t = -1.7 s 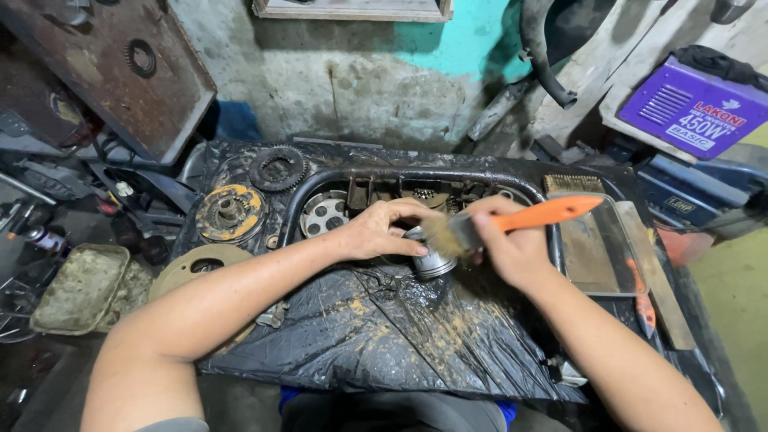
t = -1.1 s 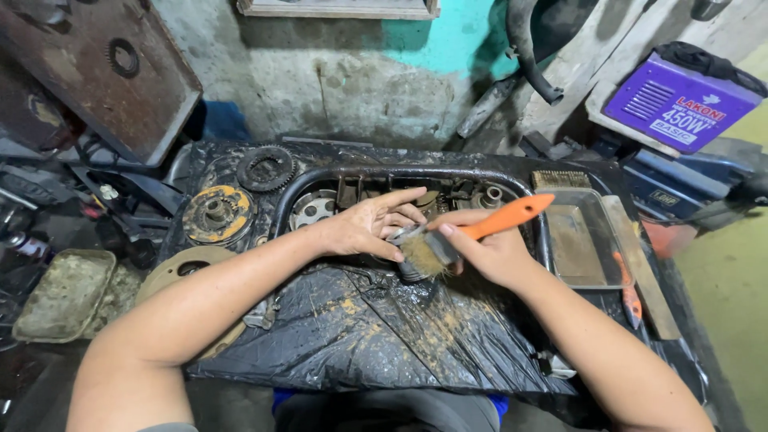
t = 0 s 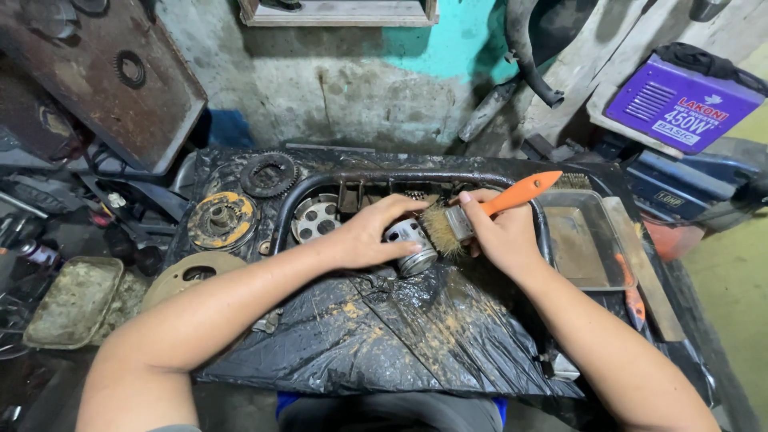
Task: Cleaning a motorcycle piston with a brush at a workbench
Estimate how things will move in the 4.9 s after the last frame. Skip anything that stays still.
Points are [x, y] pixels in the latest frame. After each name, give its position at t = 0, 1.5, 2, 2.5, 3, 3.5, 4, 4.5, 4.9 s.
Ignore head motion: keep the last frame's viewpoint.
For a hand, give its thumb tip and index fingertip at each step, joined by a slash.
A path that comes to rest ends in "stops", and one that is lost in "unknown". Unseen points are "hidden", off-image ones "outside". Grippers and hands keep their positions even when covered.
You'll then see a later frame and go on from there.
silver metal piston: [410, 247] [403, 262] [420, 248] [425, 252] [422, 262] [414, 256] [409, 258] [415, 230] [419, 227]
orange-handled paintbrush: [488, 209] [493, 221] [499, 216] [499, 216] [491, 228] [476, 231] [473, 238] [499, 226] [512, 226]
left hand: [418, 252]/[427, 206] [399, 288]/[433, 218] [420, 269]/[437, 196] [417, 276]/[436, 190] [419, 286]/[436, 189] [411, 262]/[427, 191] [405, 223]/[424, 193] [411, 273]/[427, 177] [420, 246]/[428, 167]
right hand: [465, 197]/[455, 206] [462, 211]/[447, 215] [463, 203]/[457, 199] [460, 207]/[452, 202] [449, 224]/[441, 227] [439, 236]/[433, 235] [434, 241]/[426, 235] [463, 215]/[450, 211] [472, 207]/[463, 200]

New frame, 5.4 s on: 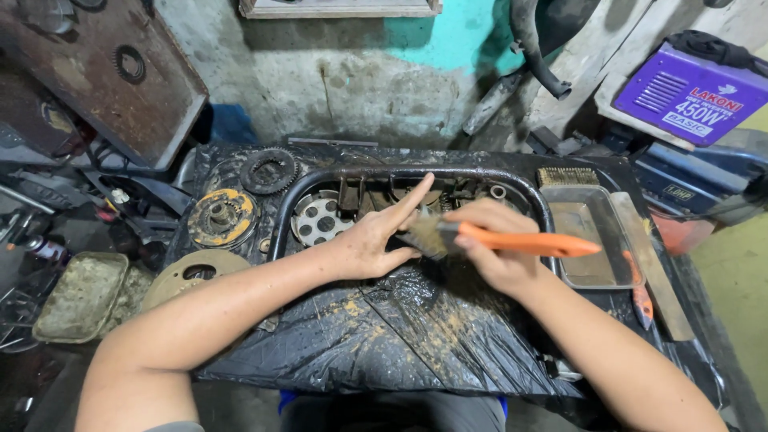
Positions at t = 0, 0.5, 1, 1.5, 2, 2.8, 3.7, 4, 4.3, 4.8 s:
silver metal piston: [419, 234] [420, 227] [413, 217] [406, 208] [411, 201] [423, 195] [423, 189] [420, 184] [419, 182] [424, 190]
orange-handled paintbrush: [502, 241] [517, 234] [516, 242] [505, 228] [472, 255] [477, 242] [464, 270] [472, 263] [445, 273] [465, 279]
left hand: [421, 256]/[436, 176] [417, 245]/[409, 154] [406, 223]/[389, 144] [390, 196]/[368, 151] [391, 191]/[379, 149] [388, 218]/[404, 143] [377, 185]/[390, 136] [368, 178]/[385, 130] [362, 171]/[379, 131] [375, 184]/[389, 136]
right hand: [452, 234]/[445, 220] [475, 223]/[461, 210] [475, 224]/[467, 201] [468, 205]/[463, 186] [428, 250]/[424, 232] [446, 220]/[446, 198] [424, 246]/[427, 231] [440, 226]/[441, 213] [416, 248]/[414, 237] [430, 245]/[429, 234]

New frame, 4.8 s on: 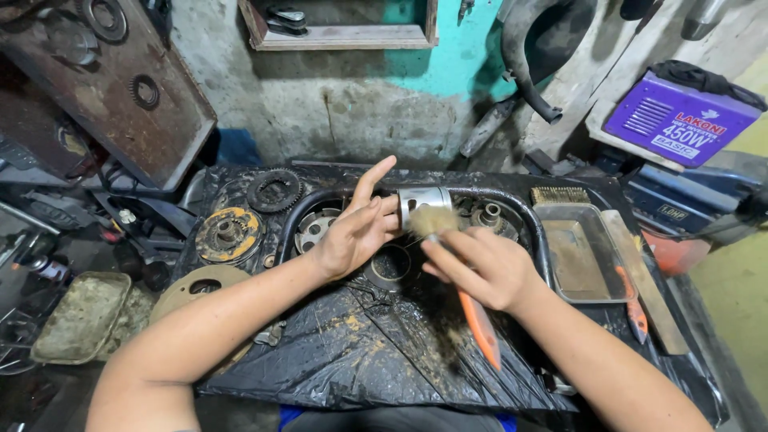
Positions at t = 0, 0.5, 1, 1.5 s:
silver metal piston: [424, 208] [420, 211] [428, 244] [433, 238]
orange-handled paintbrush: [463, 290] [495, 274] [518, 229] [534, 223]
left hand: [377, 201]/[391, 158] [405, 221]/[399, 169] [414, 254]/[427, 195] [412, 254]/[433, 212]
right hand: [429, 259]/[429, 248] [456, 270]/[448, 240] [495, 211]/[477, 206] [510, 198]/[489, 190]

